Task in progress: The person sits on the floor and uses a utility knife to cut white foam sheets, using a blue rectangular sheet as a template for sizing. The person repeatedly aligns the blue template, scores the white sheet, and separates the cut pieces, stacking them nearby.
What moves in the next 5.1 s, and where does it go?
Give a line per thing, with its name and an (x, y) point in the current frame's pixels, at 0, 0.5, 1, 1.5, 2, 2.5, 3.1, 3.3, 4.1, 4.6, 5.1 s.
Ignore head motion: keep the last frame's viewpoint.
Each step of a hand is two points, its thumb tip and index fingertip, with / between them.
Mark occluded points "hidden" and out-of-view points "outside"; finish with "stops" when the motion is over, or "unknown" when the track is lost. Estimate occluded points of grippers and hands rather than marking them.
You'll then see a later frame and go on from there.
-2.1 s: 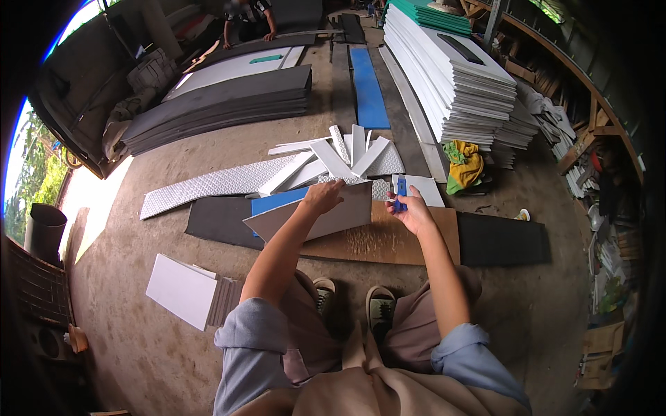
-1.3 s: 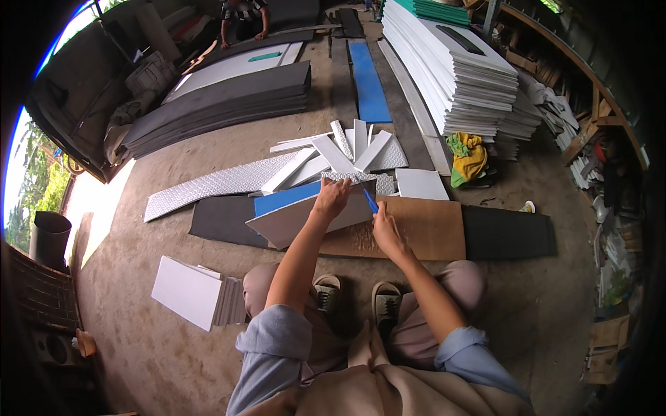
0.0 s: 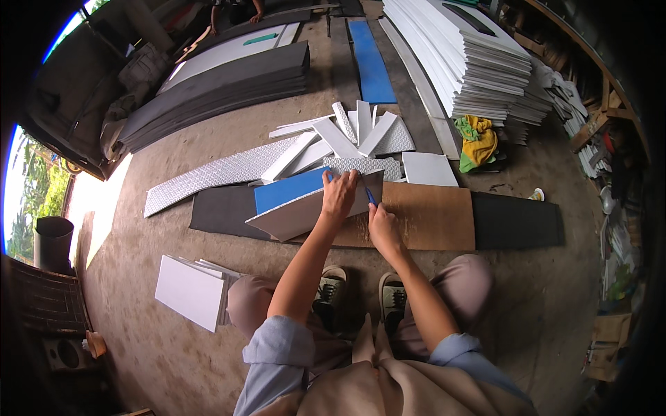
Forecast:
white foam sheet: (310, 210) (313, 208) (308, 208) (306, 207) (312, 209) (309, 208) (309, 195) (313, 194) (312, 195) (311, 198) (355, 181)
blue utility knife: (370, 197) (367, 186) (368, 189) (366, 190) (370, 199) (368, 214) (375, 211) (372, 211) (366, 223) (382, 234) (437, 138)
left hand: (349, 186)/(352, 174) (352, 185)/(352, 176) (350, 179)/(350, 177) (349, 181)/(350, 175) (360, 180)/(357, 175) (363, 183)/(356, 181) (357, 168)/(351, 164) (359, 169)/(353, 163) (361, 182)/(354, 173) (361, 176)/(354, 170) (338, 128)/(327, 126)
right hand: (370, 203)/(376, 212) (365, 195)/(372, 196) (373, 199)/(375, 195) (371, 203)/(373, 197) (370, 200)/(372, 198) (371, 230)/(373, 233) (373, 216)/(380, 214) (368, 215)/(376, 212) (365, 226)/(371, 223) (380, 236)/(387, 235) (420, 132)/(433, 131)

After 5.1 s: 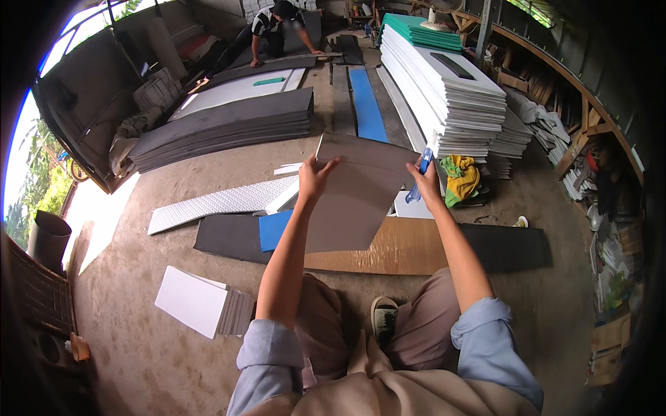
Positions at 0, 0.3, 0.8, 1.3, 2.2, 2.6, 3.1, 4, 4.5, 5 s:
white foam sheet: (352, 203) (348, 222) (339, 225) (359, 183) (350, 230) stops
blue rectangular template sheet: (277, 230) (277, 230) (277, 230) (277, 230) (264, 191) (318, 196) (345, 236) (353, 241) stops
blue utility knife: (421, 171) (426, 173) (385, 185) (422, 181) (399, 240) (432, 240) (412, 237) (422, 238) stops
narrow white foam offcut strip: (369, 153) (378, 150) (368, 183) stops
left hand: (339, 160)/(330, 160) (320, 173)/(311, 164) (327, 177)/(323, 180) (276, 207)/(265, 211) (236, 186)/(226, 191) (268, 216)/(266, 213) (312, 250)/(309, 246) (314, 254)/(312, 244) stops
right hand: (406, 166)/(417, 165) (409, 168)/(416, 171) (374, 183)/(382, 184) (406, 177)/(414, 180) (391, 237)/(397, 239) (422, 243)/(429, 238) (419, 247)/(425, 237) (399, 251)/(401, 240) stops

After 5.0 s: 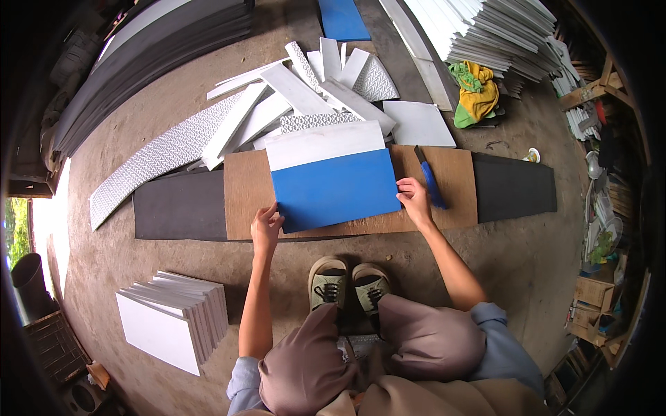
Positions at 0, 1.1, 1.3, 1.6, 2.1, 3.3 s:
white foam sheet: (333, 171) (333, 171) (333, 171) (333, 171) (330, 170) (347, 82)
blue rectangular template sheet: (336, 190) (336, 190) (334, 190) (335, 191) (333, 189) (326, 127)
left hand: (282, 218)/(275, 202) (283, 218)/(276, 202) (283, 218)/(275, 203) (283, 218)/(275, 205) (283, 217)/(274, 206) (214, 168)/(189, 130)
right hand: (397, 195)/(398, 183) (397, 196)/(399, 181) (396, 196)/(398, 182) (397, 196)/(400, 183) (395, 193)/(396, 180) (398, 183)/(400, 163)

